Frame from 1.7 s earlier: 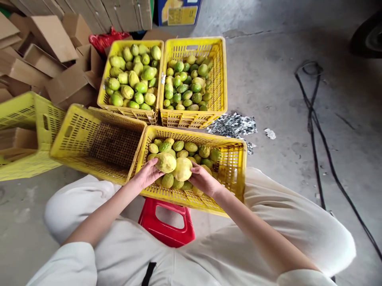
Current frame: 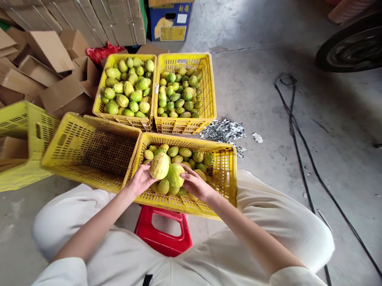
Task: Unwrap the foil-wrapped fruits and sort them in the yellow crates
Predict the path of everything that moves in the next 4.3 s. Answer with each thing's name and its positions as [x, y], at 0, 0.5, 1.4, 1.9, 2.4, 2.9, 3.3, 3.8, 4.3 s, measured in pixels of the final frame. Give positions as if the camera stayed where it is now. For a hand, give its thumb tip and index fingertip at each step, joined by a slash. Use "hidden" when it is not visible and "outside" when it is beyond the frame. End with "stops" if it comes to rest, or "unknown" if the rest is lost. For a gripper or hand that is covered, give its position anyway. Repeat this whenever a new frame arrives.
right hand: [181, 175]/[176, 165] [183, 170]/[179, 165] [185, 169]/[180, 160] [185, 168]/[179, 162] [186, 166]/[180, 166] [185, 167]/[179, 164] [185, 166]/[179, 164] [182, 165]/[179, 166] [182, 171]/[179, 165]

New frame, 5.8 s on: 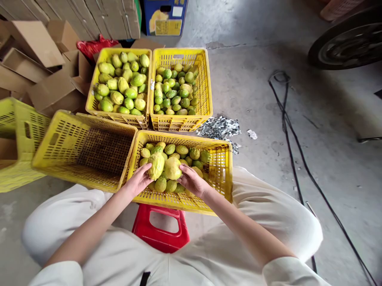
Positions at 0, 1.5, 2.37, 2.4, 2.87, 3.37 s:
bumpy yellow-green lemon: [156, 165] [154, 165] [147, 175] [147, 175] [120, 141] hidden
left hand: [152, 165]/[152, 164] [153, 165]/[152, 165] [148, 170]/[146, 175] [148, 170]/[146, 175] [126, 145]/[117, 138] unknown
right hand: [178, 166]/[179, 165] [179, 168]/[179, 163] [155, 121]/[161, 119] [154, 120]/[161, 118] [161, 107]/[166, 105] [161, 104]/[165, 104]

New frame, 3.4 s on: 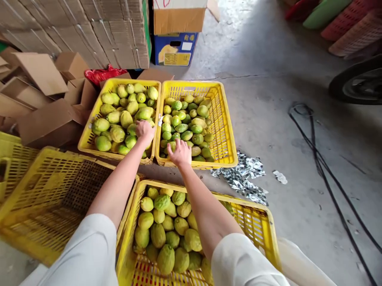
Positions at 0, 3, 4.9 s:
yellow crate of lemons: [194, 238] [194, 238] outside

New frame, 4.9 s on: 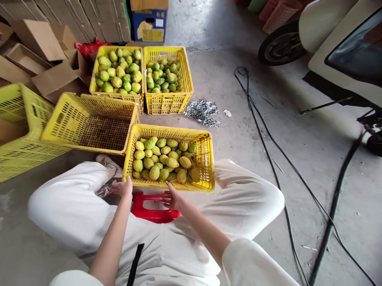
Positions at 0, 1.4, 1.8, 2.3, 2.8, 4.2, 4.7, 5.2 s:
yellow crate of lemons: [169, 158] [171, 160] [168, 171] [167, 172] [168, 170] [169, 170] [169, 171] [168, 173]
red plastic stool: [155, 208] [155, 208] [155, 208] [155, 208] [155, 208] hidden [149, 230] [149, 230]
left hand: [129, 175]/[120, 174] [128, 170]/[126, 173] [123, 175]/[119, 179] [118, 152]/[122, 156] [134, 157]/[133, 160] [155, 179]/[157, 181] [142, 176]/[140, 178] [126, 153]/[126, 152]
right hand: [166, 182]/[164, 191] [173, 188]/[171, 190] [171, 201]/[169, 202] [174, 166]/[173, 163] [186, 150]/[184, 149] unknown

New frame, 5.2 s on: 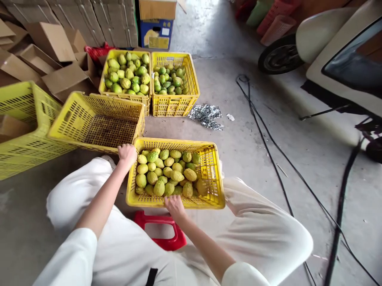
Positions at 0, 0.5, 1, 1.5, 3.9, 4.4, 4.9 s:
yellow crate of lemons: [175, 173] [176, 175] [174, 189] [178, 186] stops
empty yellow crate: [99, 123] [99, 122] [98, 123] [102, 123] [195, 133] stops
lime-yellow crate holding a cardboard box: [25, 130] [25, 130] [25, 130] [25, 130] [3, 131] hidden hidden
left hand: [134, 152]/[133, 151] [131, 149]/[131, 148] [129, 154]/[129, 151] [130, 151]/[133, 144] [68, 137]/[58, 136] unknown
right hand: [170, 202]/[168, 201] [170, 207]/[167, 208] [166, 229]/[164, 222] [144, 139]/[145, 140] [184, 143]/[188, 140] stops

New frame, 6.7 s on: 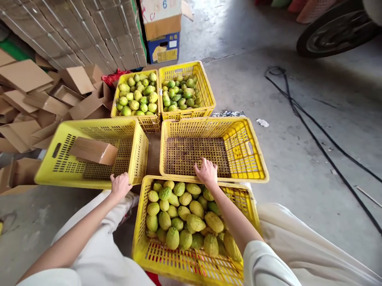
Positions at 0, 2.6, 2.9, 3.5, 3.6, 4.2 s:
bumpy green lemon: [165, 193] [183, 214] [179, 210] [167, 196] [164, 192] [152, 192]
empty yellow crate: [212, 150] [193, 163] [193, 163] [193, 163] [193, 163] [204, 159]
lime-yellow crate holding a cardboard box: [94, 154] [78, 162] [77, 159] stops
left hand: [129, 183]/[128, 180] [131, 174]/[128, 171] [152, 192]/[150, 186] [170, 189]/[167, 191] [165, 186]/[163, 188] [148, 187]/[150, 193]
right hand: [196, 163]/[200, 160] [186, 210]/[189, 210] [183, 206]/[186, 206] [188, 193]/[190, 191] [191, 190]/[193, 187] [232, 181]/[229, 172]

